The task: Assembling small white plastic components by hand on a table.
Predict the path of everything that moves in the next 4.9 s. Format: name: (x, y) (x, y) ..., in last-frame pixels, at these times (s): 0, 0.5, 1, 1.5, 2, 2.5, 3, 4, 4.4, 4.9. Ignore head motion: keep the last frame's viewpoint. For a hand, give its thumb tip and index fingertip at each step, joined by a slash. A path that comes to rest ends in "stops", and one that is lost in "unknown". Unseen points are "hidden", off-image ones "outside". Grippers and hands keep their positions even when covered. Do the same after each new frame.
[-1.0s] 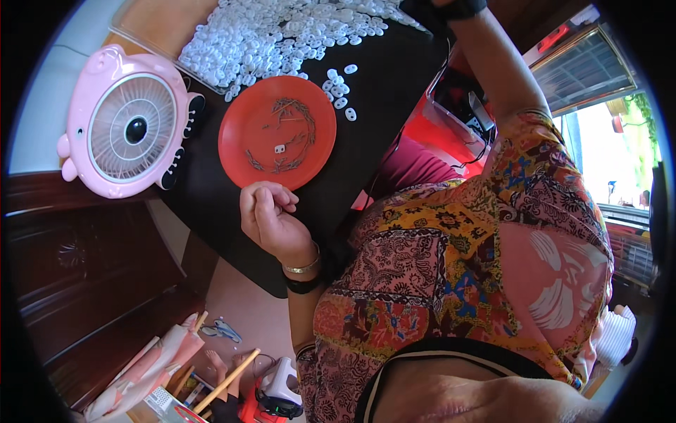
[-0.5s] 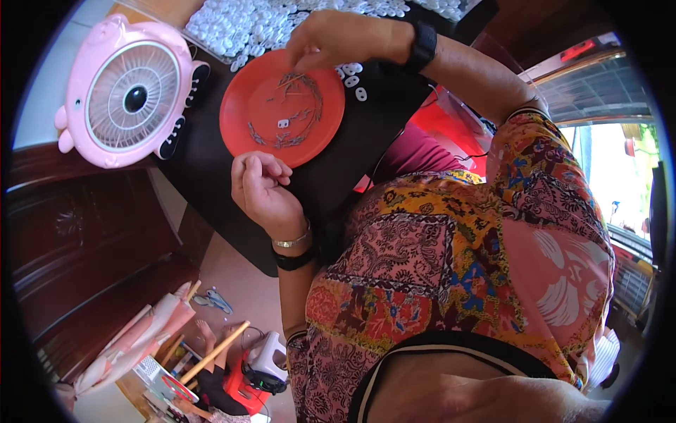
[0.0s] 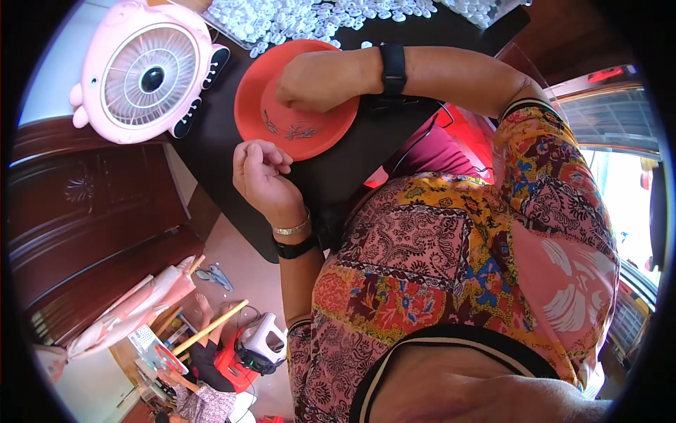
small white plastic piece with two holes: (276, 105) (237, 105) (238, 105) (240, 112) (227, 114) (216, 116) (218, 116) (237, 115) (241, 115) (234, 115)
left hand: (251, 146)/(267, 149) (227, 107)/(255, 106) (239, 111)/(249, 110) (234, 110)/(252, 110) (233, 110)/(247, 111) (219, 118)/(228, 118) (224, 115)/(231, 119) (239, 116)/(251, 121) (245, 116)/(251, 123) (236, 119)/(246, 123)
right hand: (298, 103)/(297, 100) (240, 101)/(238, 104) (255, 107)/(246, 101) (253, 108)/(251, 99) (251, 108)/(241, 104) (291, 125)/(286, 120) (255, 106)/(261, 96) (240, 104)/(247, 98) (245, 107)/(252, 100) (243, 87)/(248, 80)

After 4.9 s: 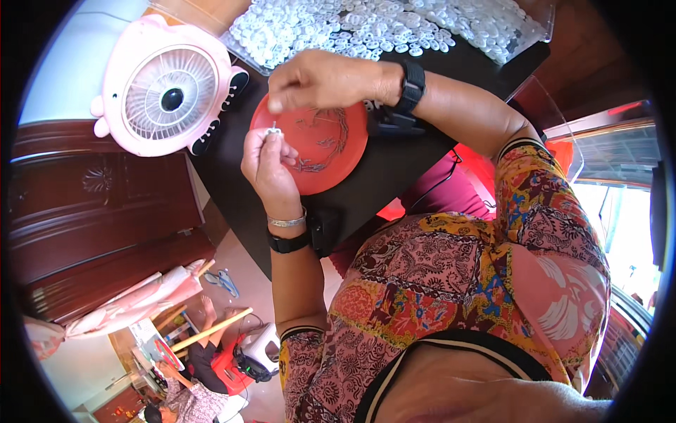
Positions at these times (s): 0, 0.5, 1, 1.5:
small white plastic piece with two holes: (274, 131) (263, 128) (263, 125) (263, 122)
left hand: (273, 133)/(281, 138) (260, 131)/(269, 135) (261, 132)/(269, 133) (262, 125)/(271, 128)
right hand: (281, 104)/(285, 97) (326, 42)/(332, 39) (307, 23)/(310, 22) (372, 85)/(372, 77)

